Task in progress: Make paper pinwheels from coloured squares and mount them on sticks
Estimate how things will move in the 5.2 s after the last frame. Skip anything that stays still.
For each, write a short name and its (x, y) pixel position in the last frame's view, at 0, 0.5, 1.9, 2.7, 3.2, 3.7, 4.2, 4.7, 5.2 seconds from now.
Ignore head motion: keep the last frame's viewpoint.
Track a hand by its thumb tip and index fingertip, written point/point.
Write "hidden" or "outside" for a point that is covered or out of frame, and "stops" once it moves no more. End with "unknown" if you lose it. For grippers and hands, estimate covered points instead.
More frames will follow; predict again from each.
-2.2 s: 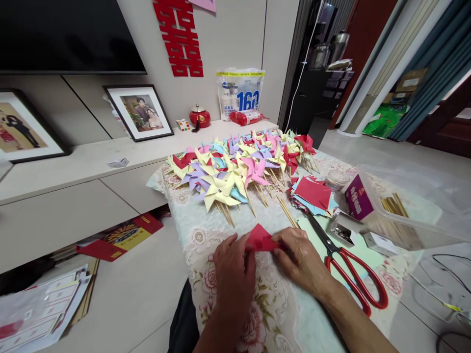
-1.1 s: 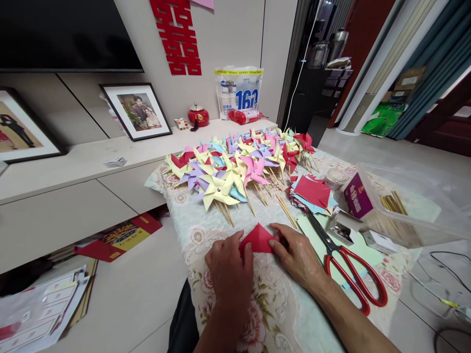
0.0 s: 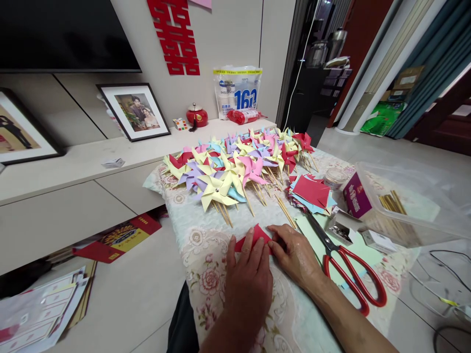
folded red paper square: (257, 235) (256, 236) (258, 240) (257, 239) (265, 228) (264, 230) (270, 249) (273, 252) (273, 254)
left hand: (266, 261)/(271, 247) (262, 260)/(266, 246) (242, 264)/(251, 244) (253, 270)/(258, 262) (265, 236)/(260, 229) (265, 235)/(262, 226) (271, 246)/(269, 232) (270, 245)/(271, 241) (274, 247)/(270, 245)
right hand: (274, 241)/(266, 229) (274, 241)/(267, 230) (269, 244)/(265, 232) (270, 242)/(268, 226) (270, 242)/(272, 237) (268, 243)/(278, 251) (275, 237)/(276, 239) (274, 236)/(278, 244) (273, 236)/(281, 245)

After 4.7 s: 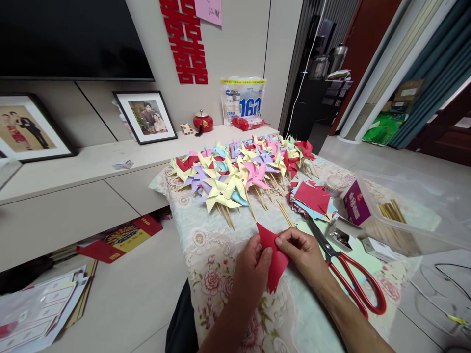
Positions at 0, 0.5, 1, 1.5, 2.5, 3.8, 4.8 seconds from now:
folded red paper square: (274, 255) (274, 257) (275, 261) (277, 259) (279, 253) (275, 242) (268, 242)
left hand: (272, 248)/(273, 244) (275, 250)/(271, 248) (276, 252)/(273, 240) (273, 251)/(269, 262) (267, 252)/(270, 242) (269, 257)/(276, 257) (267, 254)/(261, 254)

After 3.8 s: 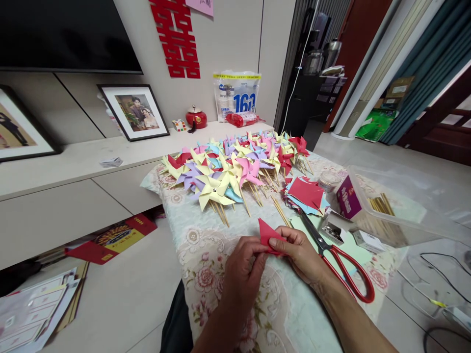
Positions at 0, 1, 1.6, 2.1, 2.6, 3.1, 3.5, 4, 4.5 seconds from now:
folded red paper square: (269, 237) (262, 237) (262, 238) (267, 242) (273, 246) (276, 249) (274, 252) (268, 239) (268, 244)
left hand: (263, 252)/(269, 253) (261, 250)/(255, 250) (260, 249)/(249, 243) (263, 252)/(256, 242) (266, 253)/(265, 257) (267, 256)/(264, 262) (266, 254)/(263, 260) stops
right hand: (268, 240)/(275, 249) (266, 243)/(273, 243) (265, 243)/(274, 242) (263, 247)/(266, 244) (268, 241)/(274, 246) (265, 247)/(269, 250) stops

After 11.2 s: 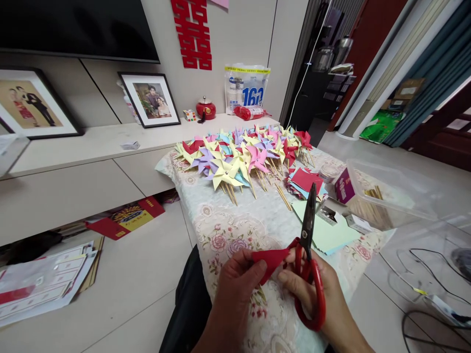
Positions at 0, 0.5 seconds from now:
folded red paper square: (269, 262) (273, 277)
red-handled scissors: (306, 245) (292, 246)
left hand: (271, 262)/(268, 263) (259, 267)/(268, 254)

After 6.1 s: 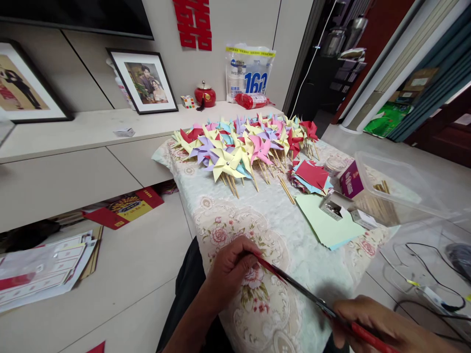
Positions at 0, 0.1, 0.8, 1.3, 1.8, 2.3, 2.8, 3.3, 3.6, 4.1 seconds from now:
folded red paper square: (268, 267) (267, 267) (269, 266) (272, 265) (273, 262) (261, 233) (258, 220) (259, 223) (254, 228) (258, 232)
red-handled scissors: hidden hidden (325, 305) (324, 253) (317, 220) (322, 221) stops
left hand: (255, 256)/(260, 259) (256, 256)/(260, 260) (256, 256)/(260, 258) (257, 257)/(262, 260) (258, 255)/(262, 258) (258, 232)/(250, 239) (256, 216)/(252, 211) (254, 216)/(258, 216) (267, 238)/(258, 217) (258, 224)/(254, 211)

